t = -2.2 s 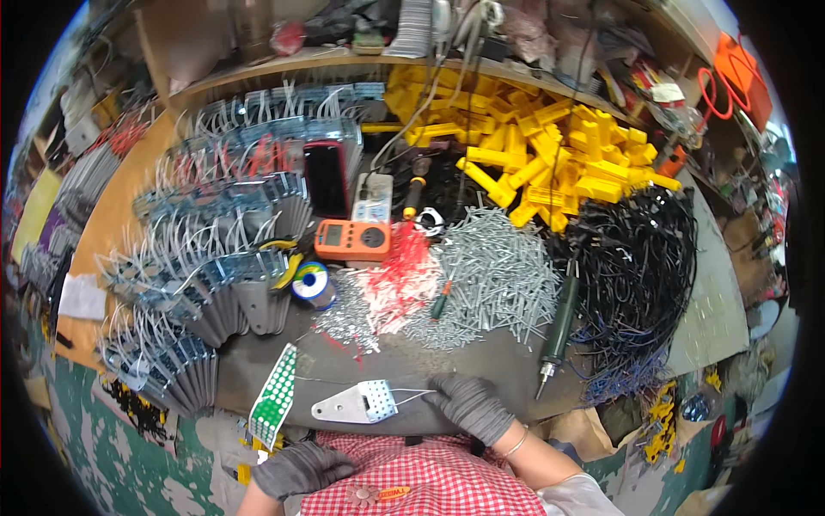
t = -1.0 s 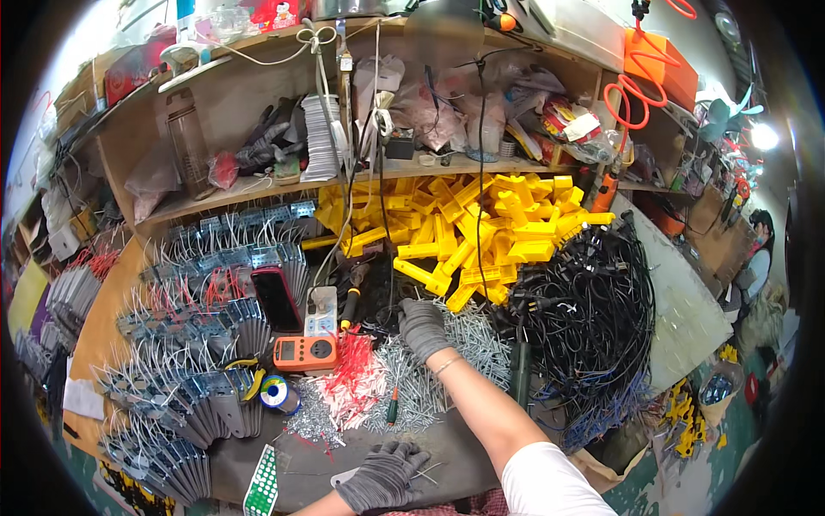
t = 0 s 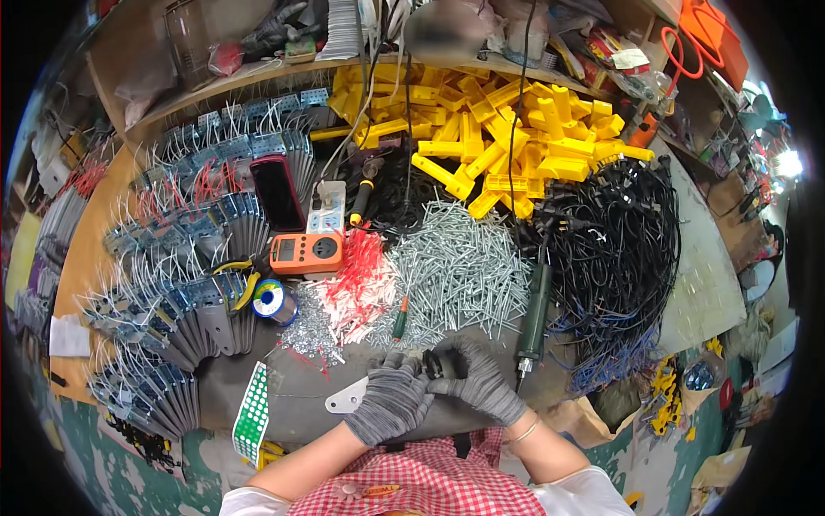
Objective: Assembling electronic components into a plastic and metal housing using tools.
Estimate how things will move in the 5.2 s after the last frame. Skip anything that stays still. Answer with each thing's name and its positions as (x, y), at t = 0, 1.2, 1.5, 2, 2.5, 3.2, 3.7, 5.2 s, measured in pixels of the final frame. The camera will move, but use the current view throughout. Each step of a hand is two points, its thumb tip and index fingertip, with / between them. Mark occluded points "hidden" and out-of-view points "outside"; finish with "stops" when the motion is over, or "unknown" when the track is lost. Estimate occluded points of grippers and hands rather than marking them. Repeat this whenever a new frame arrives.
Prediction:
gray metal heating plate with white leads: (358, 396) (376, 409) (376, 409) (376, 409) (376, 409) (376, 409) (376, 409) (359, 408)
yellow T-shaped plastic housing: hidden (435, 303) (408, 342) (398, 351) (399, 354) (394, 349) (395, 343) (421, 387)
long silver screw: hidden hidden hidden hidden (452, 329) (423, 341) hidden hidden
left hand: (429, 396)/(419, 373) (405, 352)/(402, 309) (400, 374)/(391, 337) (393, 376)/(379, 349) (398, 376)/(383, 350) (399, 369)/(386, 347) (397, 371)/(384, 344) (407, 427)/(401, 369)
right hand: (425, 391)/(437, 351) (456, 313)/(447, 281) (494, 330)/(491, 323) (470, 354)/(466, 350) (462, 327)/(457, 319) (425, 349)/(424, 334) (403, 367)/(398, 347) (443, 406)/(438, 386)

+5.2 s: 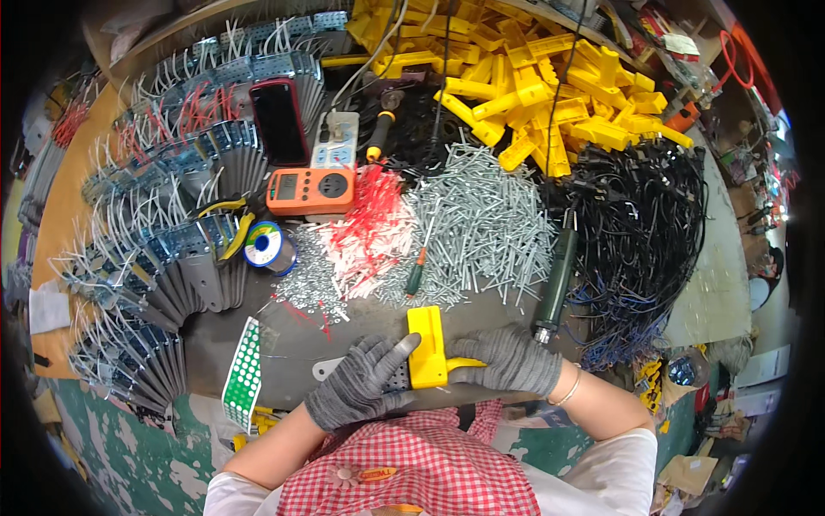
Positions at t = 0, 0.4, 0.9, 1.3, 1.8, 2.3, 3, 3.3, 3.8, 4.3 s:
gray metal heating plate with white leads: (361, 373) (353, 371) (346, 375) (347, 375) (347, 374) (347, 374) (338, 377) (339, 376) (336, 375) (350, 376)
yellow T-shaped plastic housing: (433, 355) (425, 350) (415, 347) (415, 349) (405, 351) stops
dark green electric screwdriver: (556, 280) (556, 271) (539, 304) (528, 311) (520, 311) (518, 314) (514, 313) (515, 311) (520, 308) (537, 329)
left hand: (413, 398)/(414, 334) (402, 390)/(403, 336) (399, 393)/(395, 333) (398, 393)/(392, 331) (329, 330)/(327, 319) (347, 331)/(341, 317) (379, 372)/(368, 352) (376, 371)/(369, 352) (377, 373)/(380, 364) (352, 325)/(344, 314)
right hand: (455, 378)/(450, 353) (538, 283)/(576, 250) (561, 285)/(546, 270) (543, 298)/(536, 296) (543, 298)/(532, 298) (545, 298)/(530, 298) (537, 302)/(531, 281) (538, 298)/(530, 285) (537, 295)/(529, 280) (560, 322)/(549, 313)

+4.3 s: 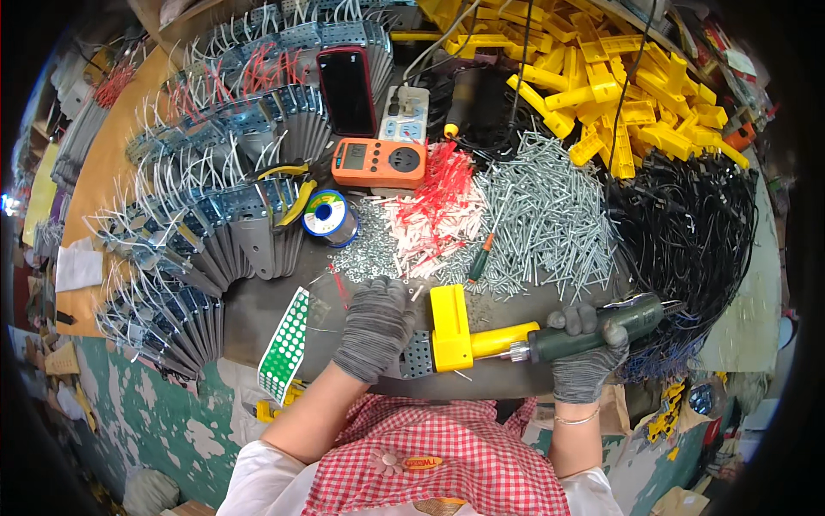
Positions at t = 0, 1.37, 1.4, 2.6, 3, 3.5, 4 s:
gray metal heating plate with white leads: (397, 356) (378, 345) (378, 345) (383, 344) (390, 351) (403, 342) (375, 355)
yellow T-shaped plastic housing: (460, 338) (451, 339) (452, 337) (456, 338) (451, 338) (459, 364) (450, 368)
dark green electric screwdriver: (593, 330) (575, 335) (575, 335) (589, 228) stops
black power cord: hidden hidden hidden hidden (731, 267) (605, 310) (605, 307)
left hand: (406, 304)/(399, 292) (416, 379)/(418, 368) (415, 380)/(417, 369) (409, 371)/(404, 366) (399, 370)/(381, 325) (403, 374)/(401, 346) (414, 382)/(414, 346)
right hand: (615, 326)/(606, 315) (597, 328)/(586, 322) (597, 328)/(585, 326) (734, 228)/(733, 230) (754, 221)/(744, 207) (537, 398)/(533, 385) (482, 302)/(463, 298)

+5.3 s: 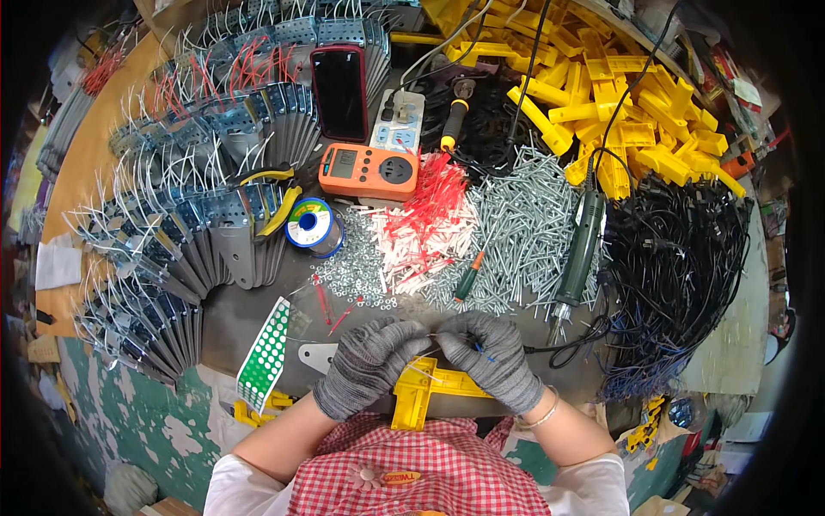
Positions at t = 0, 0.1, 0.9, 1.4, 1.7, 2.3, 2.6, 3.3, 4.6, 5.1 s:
small white insulating sleeve: (431, 335) (430, 336) hidden hidden (470, 360) hidden hidden hidden hidden (460, 375)
small white insulating sleeve: hidden hidden hidden hidden hidden hidden (423, 317) hidden (435, 347) hidden
left hand: (418, 353)/(419, 328) (418, 354)/(421, 328) (430, 369)/(441, 355) (462, 386)/(467, 368) (384, 294)/(385, 277) (376, 284)/(374, 273) (410, 328)/(415, 314) (421, 356)/(430, 338) (429, 352)/(427, 338) (441, 367)/(447, 351)
right hand: (441, 340)/(443, 331) (441, 345)/(442, 336) (440, 368)/(431, 325) (455, 329)/(447, 316) (452, 324)/(446, 324) (456, 325)/(451, 336) (448, 333)/(436, 332) (442, 351)/(429, 346) (462, 347)/(446, 327) (464, 354)/(446, 333)

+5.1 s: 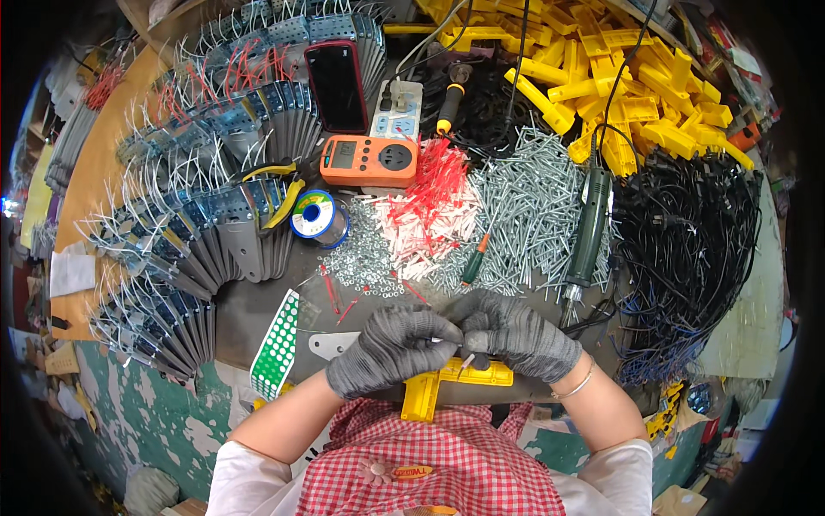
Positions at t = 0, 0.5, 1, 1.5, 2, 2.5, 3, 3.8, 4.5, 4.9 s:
gray metal heating plate with white leads: (348, 348) (348, 348) (362, 350) (361, 343) (368, 349) stops
black power cord: (589, 322) (588, 325) (595, 325) (584, 299) (578, 282) (561, 292) (592, 281) (588, 324) (583, 333) (614, 329)
small white insulating sleeve: (468, 361) hidden hidden hidden hidden hidden (523, 288) hidden hidden hidden
thin red insulating sleeve: hidden hidden hidden hidden hidden hidden hidden hidden (387, 320) (409, 325)
left hand: (449, 353)/(455, 337) (445, 342)/(456, 298) (398, 375)/(390, 329) (415, 367)/(407, 339) (388, 307)/(395, 285) (389, 297)/(397, 278) (403, 298)/(407, 280) (363, 334)/(360, 330) (369, 331)/(372, 322) (385, 338)/(387, 323)
right hand: (470, 338)/(453, 318) (453, 347)/(440, 330) (463, 342)/(460, 332) (550, 412)/(528, 395) (577, 402)/(549, 398) (522, 367)/(523, 367) (531, 282)/(513, 286) (582, 421)/(553, 417) (547, 429)/(538, 412) (552, 395)/(550, 373)

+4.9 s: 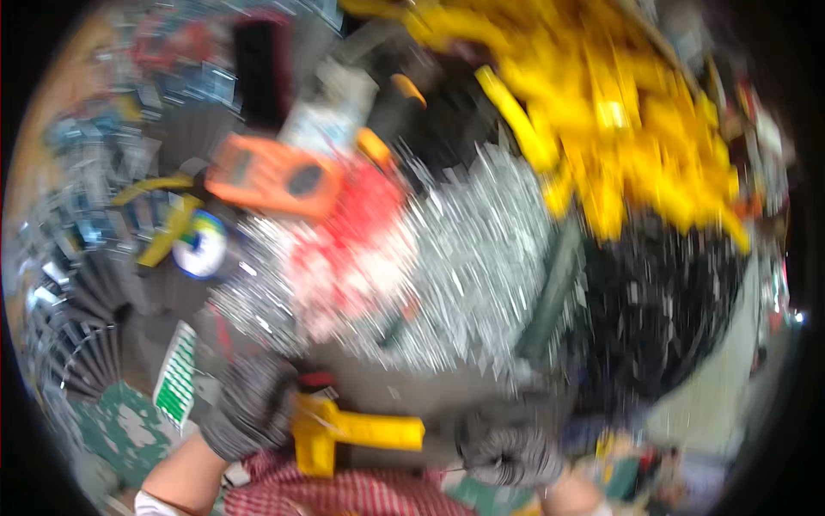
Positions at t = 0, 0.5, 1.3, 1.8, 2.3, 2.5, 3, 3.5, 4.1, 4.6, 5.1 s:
gray metal heating plate with white leads: (263, 407) (263, 407) (263, 407) (263, 407) (239, 395) stops
black power cord: (561, 406) (550, 397) (514, 405) (506, 425) (508, 410) (511, 409) (506, 411) (503, 418) (508, 423) (505, 420) (507, 408)
small white insulating sleeve: hidden (442, 327) (399, 377) (371, 407) (366, 405) (365, 404) (367, 393) (372, 385) hidden hidden hidden
thin red insulating sleeve: (313, 379) hidden hidden (304, 440) (281, 406) (349, 391) hidden hidden hidden hidden hidden
left hand: (285, 391)/(287, 375) (303, 380)/(302, 366) (256, 432)/(268, 423) (298, 448)/(301, 427) (259, 411)/(276, 390) (294, 410)/(299, 393) (328, 445)/(324, 387) (329, 412)/(324, 397) (328, 413)/(331, 395) (328, 408)/(335, 398) (339, 421)/(335, 396)
right hand: (478, 471)/(479, 444) (417, 326)/(417, 319) (340, 391)/(348, 375) (348, 432)/(343, 409) (331, 408)/(345, 392) (350, 413)/(361, 392) (336, 407)/(339, 378) (345, 403)/(351, 381) (384, 400)/(374, 373) (349, 411)/(354, 400) (357, 421)/(352, 395)

